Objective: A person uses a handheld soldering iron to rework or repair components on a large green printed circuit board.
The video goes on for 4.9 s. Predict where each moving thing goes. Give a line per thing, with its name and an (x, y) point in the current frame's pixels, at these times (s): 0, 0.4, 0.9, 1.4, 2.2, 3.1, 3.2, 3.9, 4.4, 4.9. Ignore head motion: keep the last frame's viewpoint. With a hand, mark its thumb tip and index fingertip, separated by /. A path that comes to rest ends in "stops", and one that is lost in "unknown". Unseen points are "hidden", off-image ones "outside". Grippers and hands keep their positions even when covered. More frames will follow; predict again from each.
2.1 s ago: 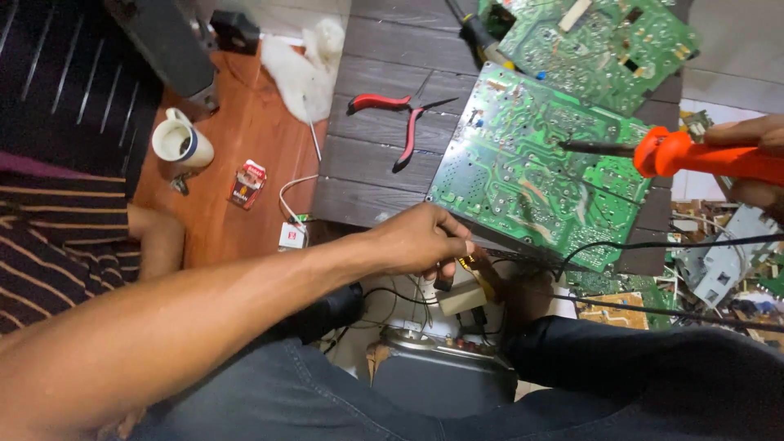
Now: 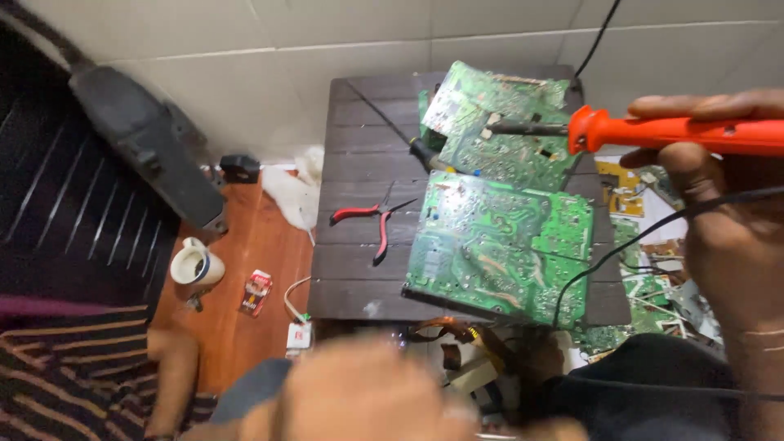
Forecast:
orange soldering iron: (637, 132) (562, 174) (541, 169) (547, 164) (546, 153) (652, 79) (659, 76) (648, 88) (615, 101) (608, 106)
left hand: (469, 428)/(430, 440) (426, 306)/(410, 300) (404, 242)/(398, 250) (425, 254)/(408, 266) (437, 257)/(400, 279) (410, 256)/(377, 267) (402, 258)/(380, 260) (414, 260)/(389, 268) (417, 239)/(402, 240) (419, 250)/(399, 252)
right hand: (677, 136)/(705, 112) (570, 175)/(581, 143) (546, 161)/(563, 135) (551, 157)/(568, 134) (548, 149)/(566, 129) (697, 117)/(682, 72) (700, 111)/(682, 67) (699, 104)/(715, 73) (633, 98)/(673, 78) (629, 105)/(667, 80)

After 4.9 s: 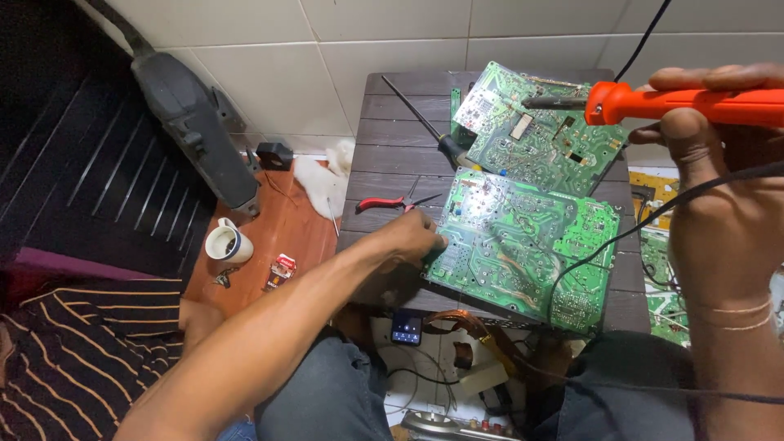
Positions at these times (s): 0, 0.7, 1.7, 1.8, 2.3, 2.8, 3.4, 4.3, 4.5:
orange soldering iron: (655, 105) (666, 105) (663, 107) (657, 113) (617, 137) (571, 154) (529, 161) stops
large green circuit board: (523, 249) (522, 245) (510, 234) (509, 234) (508, 238) stops
left hand: (448, 242)/(429, 241) (450, 240)/(443, 234) (439, 223)/(434, 218) (436, 221)/(430, 212) (435, 229)/(424, 217) (438, 234)/(419, 229) (471, 240)/(449, 245) stops
right hand: (678, 106)/(719, 81) (711, 108)/(731, 80) (714, 108)/(724, 83) (704, 112)/(721, 82) (624, 133)/(646, 106) (576, 150)/(592, 125) (527, 161)/(543, 138) stops

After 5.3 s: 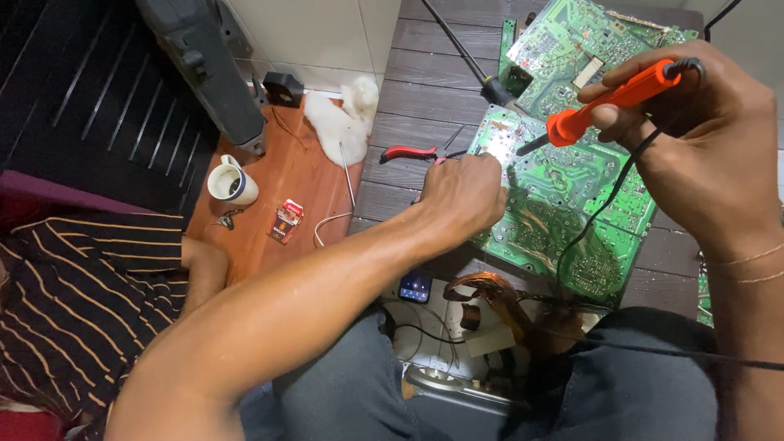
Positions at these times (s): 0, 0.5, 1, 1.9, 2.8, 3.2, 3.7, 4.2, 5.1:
orange soldering iron: (597, 111) (594, 112) (595, 112) (600, 112) (592, 115) (587, 115) (576, 118) (576, 116) (570, 125)
left hand: (495, 189)/(481, 198) (491, 190)/(480, 198) (500, 181)/(487, 194) (489, 177)/(488, 187) (481, 178)/(480, 185) (468, 172)/(485, 186) (465, 180)/(471, 187) (478, 187)/(470, 182) (485, 185)/(466, 178)
right hand: (590, 112)/(613, 80) (588, 110)/(612, 79) (591, 110)/(611, 80) (594, 103)/(615, 82) (583, 110)/(605, 81) (577, 113)/(601, 84) (566, 116)/(584, 88) (569, 115)/(590, 84) (559, 118)/(579, 97)

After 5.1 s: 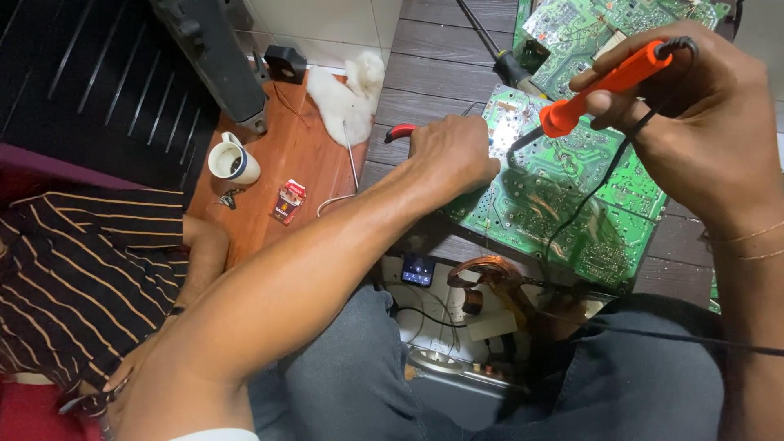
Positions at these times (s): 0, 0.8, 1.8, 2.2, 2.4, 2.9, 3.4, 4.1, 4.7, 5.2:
orange soldering iron: (589, 99) (587, 101) (574, 113) (574, 117) (575, 119) (569, 121) (565, 129) (573, 122) (590, 108) (578, 118)
left hand: (493, 165)/(473, 158) (498, 168)/(453, 100) (494, 165)/(472, 154) (493, 168)/(471, 164) stops
right hand: (578, 92)/(601, 69) (580, 103)/(601, 65) (579, 116)/(583, 84) (590, 122)/(579, 97) (582, 125)/(574, 100) (563, 129)/(564, 109) (571, 137)/(554, 123) (602, 137)/(571, 113) (590, 102)/(600, 80) (591, 112)/(586, 95)

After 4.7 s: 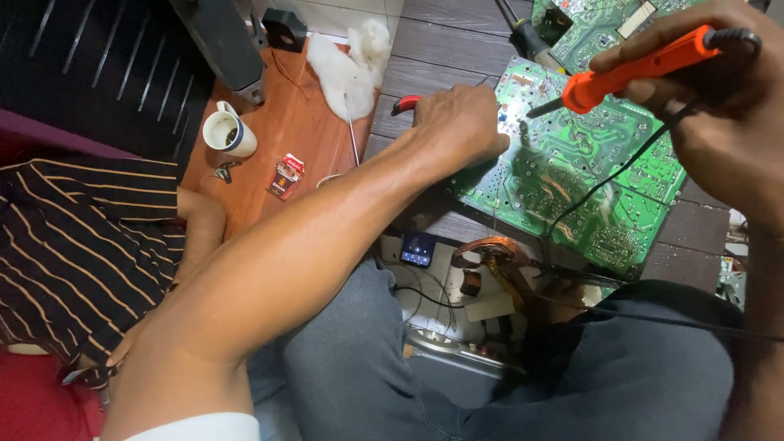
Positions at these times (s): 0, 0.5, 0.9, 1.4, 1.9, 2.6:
orange soldering iron: (617, 80) (603, 91) (602, 92) (600, 91) stops
right hand: (618, 74)/(633, 49) (617, 85)/(615, 65) (617, 84)/(621, 66) (611, 81)/(618, 65) (600, 80)/(607, 65) (611, 89)/(612, 70)

